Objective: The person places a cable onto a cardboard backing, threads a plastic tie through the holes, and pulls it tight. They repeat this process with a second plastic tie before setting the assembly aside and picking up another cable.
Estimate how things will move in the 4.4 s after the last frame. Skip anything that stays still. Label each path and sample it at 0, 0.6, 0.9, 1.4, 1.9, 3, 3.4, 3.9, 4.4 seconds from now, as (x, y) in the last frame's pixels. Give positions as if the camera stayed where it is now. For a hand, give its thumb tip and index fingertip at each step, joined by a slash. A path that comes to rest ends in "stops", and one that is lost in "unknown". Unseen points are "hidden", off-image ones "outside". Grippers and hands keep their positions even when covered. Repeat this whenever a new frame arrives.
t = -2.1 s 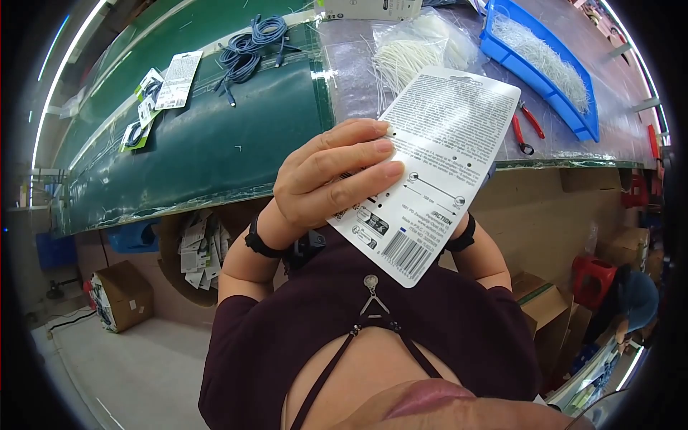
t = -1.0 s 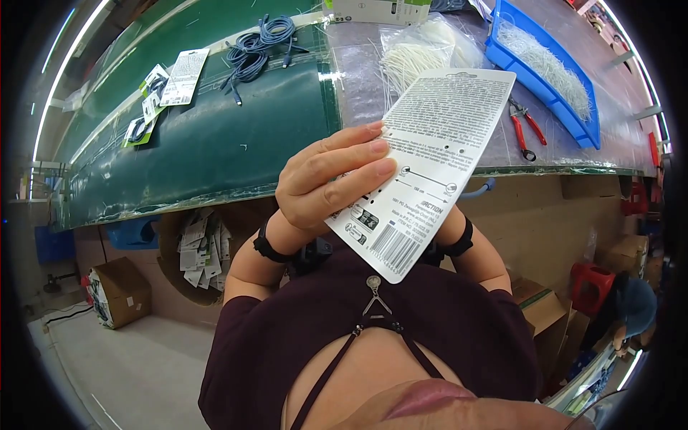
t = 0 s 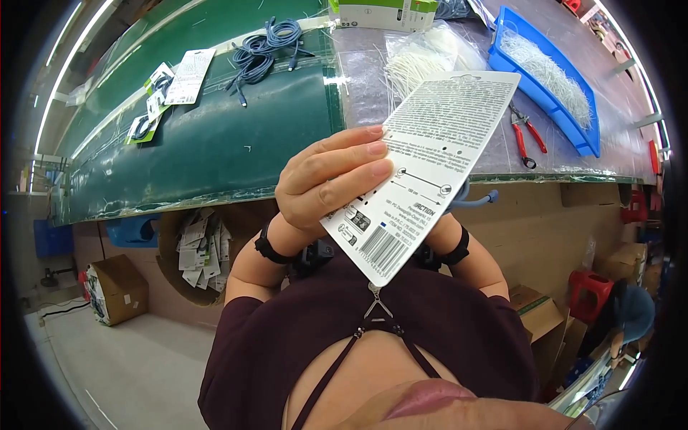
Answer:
green and white cardboard backing card: (424, 167) (427, 176) (428, 180) (418, 173) (369, 86) (366, 87) (370, 90) (383, 100) (382, 100)
coiled blue USB cable: (464, 193) (480, 201) (486, 199) (465, 187) (375, 90) (382, 93) (385, 92) (376, 103) (376, 102)
white plastic tie: hidden hidden hidden hidden (382, 105) (374, 108) (376, 121) (378, 134) (376, 130)
left hand: (391, 191)/(386, 161) (392, 194)/(391, 171) (391, 195)/(392, 175) (385, 178)/(385, 155) (349, 105)/(342, 94) (357, 112)/(349, 106) (361, 115)/(352, 105) (347, 116)/(348, 102) (350, 118)/(350, 102)
right hand: (372, 195)/(363, 163) (377, 204)/(368, 175) (384, 204)/(376, 178) (381, 191)/(376, 171) (390, 123)/(393, 114) (388, 118)/(387, 111) (383, 109)/(384, 104) (395, 114)/(401, 88) (382, 122)/(390, 97)

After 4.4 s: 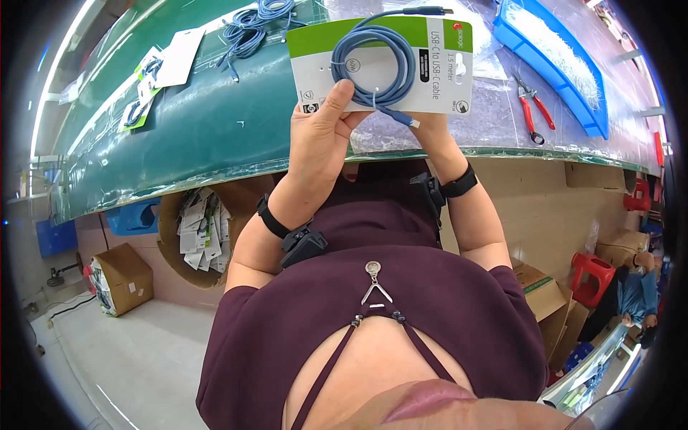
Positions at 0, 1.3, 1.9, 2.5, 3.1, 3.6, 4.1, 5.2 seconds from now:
green and white cardboard backing card: (381, 64) (378, 76) (339, 56) (347, 52) (333, 53) (330, 65) (329, 53) (360, 105)
coiled blue USB cable: (373, 66) (362, 73) (331, 52) (354, 53) (339, 55) (338, 59) (319, 52) (356, 103)
white plastic tie: (375, 98) (366, 103) (337, 79) (350, 79) (335, 82) (333, 77) (330, 74) (373, 114)
left hand: (345, 84)/(345, 67) (332, 92)/(348, 77) (293, 71)/(317, 61) (314, 69)/(335, 62) (326, 81)/(332, 74) (328, 83)/(336, 79) (321, 84)/(328, 74) (368, 130)/(365, 125)
right hand: (381, 90)/(389, 63) (389, 94)/(380, 78) (398, 84)/(398, 67) (374, 88)/(360, 74) (351, 88)/(342, 78) (346, 89)/(345, 84) (390, 46)/(393, 38) (383, 109)/(389, 102)

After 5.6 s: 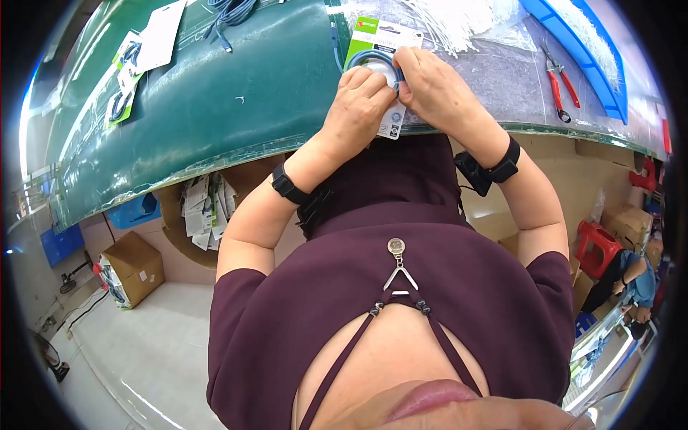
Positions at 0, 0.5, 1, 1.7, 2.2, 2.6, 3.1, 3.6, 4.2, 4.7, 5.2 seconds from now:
green and white cardboard backing card: (382, 71) (387, 80) (399, 79) (418, 98) (432, 84) (425, 79) (422, 92) (422, 78) (408, 56) (353, 31) (340, 30)
coiled blue USB cable: (373, 70) (383, 79) (395, 78) (427, 98) (438, 84) (449, 84) (439, 89) (441, 77) (427, 54) (372, 23) (362, 24)
white plastic tie: (405, 83) (411, 83) (423, 83) (443, 77) (444, 57) (446, 53) (440, 67) (438, 54) (421, 32) (353, 5) (340, 5)
left hand: (394, 101)/(391, 98) (341, 102)/(340, 93) (362, 115)/(365, 99) (392, 97)/(409, 88) (407, 105)/(414, 88) (411, 106)/(410, 83) (419, 104)/(407, 77) (415, 94)/(407, 67) (399, 70)/(385, 45) (338, 45)/(325, 28) (330, 44)/(314, 27)
right hand: (403, 79)/(404, 65) (398, 132)/(396, 99) (413, 142)/(400, 122) (496, 141)/(487, 133) (439, 121)/(438, 107) (454, 114)/(456, 85) (456, 111)/(447, 83) (444, 104)/(450, 94) (437, 86)/(438, 74) (438, 33)/(436, 12) (413, 34)/(423, 7)

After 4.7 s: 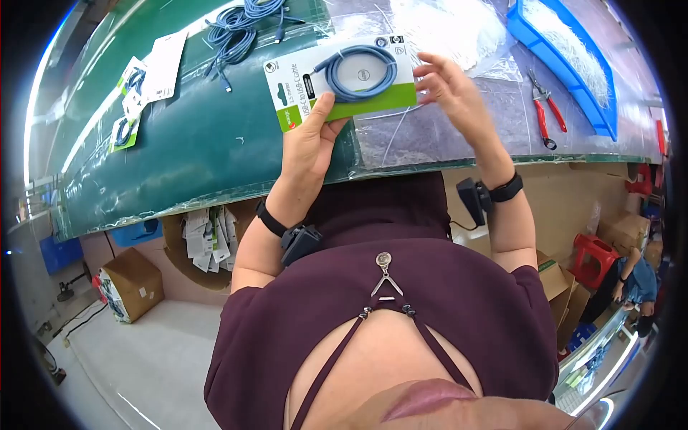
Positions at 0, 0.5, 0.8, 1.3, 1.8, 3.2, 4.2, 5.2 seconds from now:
green and white cardboard backing card: (342, 82) (330, 82) (342, 83) (341, 89) (340, 93) (335, 61) (318, 33) (369, 36)
coiled blue USB cable: (360, 73) (350, 75) (347, 80) (354, 87) (358, 88) (335, 55) (290, 27) (359, 33)
white plastic tie: (342, 55) (330, 57) (326, 65) (331, 68) (338, 71) (317, 44) hidden (341, 21)
white plastic tie: (406, 115) (406, 115) (406, 115) (406, 115) (406, 115) (397, 105) (369, 69) (371, 71)
left hand: (328, 97)/(317, 78) (320, 97)/(306, 77) (314, 99)/(315, 84) (321, 105)/(322, 85) (320, 105)/(316, 85) (305, 79)/(310, 67) (325, 59)/(329, 51) (332, 59)/(351, 49)
right hand: (421, 80)/(421, 57) (397, 85)/(407, 55) (392, 89)/(396, 46) (386, 116)/(379, 49) (379, 112)/(375, 60) (405, 105)/(407, 100) (396, 75)/(399, 69) (382, 84)/(384, 71)

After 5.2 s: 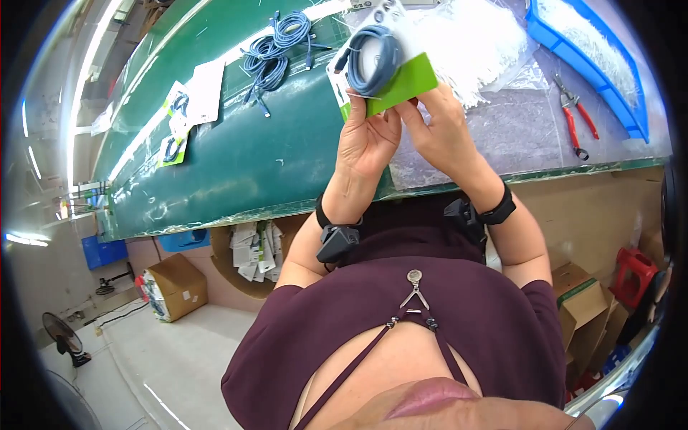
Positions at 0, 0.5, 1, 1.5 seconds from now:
green and white cardboard backing card: (382, 62) (372, 65) (369, 78) (382, 85)
coiled blue USB cable: (372, 60) (390, 56) (397, 72) (407, 81)
white plastic tie: (354, 51) (365, 39) (374, 49) (386, 55)
left hand: (350, 89)/(368, 76) (356, 82)/(349, 65) (364, 100)/(352, 77) (373, 102)/(363, 80)
right hand: (396, 110)/(395, 97) (420, 115)/(423, 93) (396, 117)/(390, 95) (411, 124)/(402, 103)

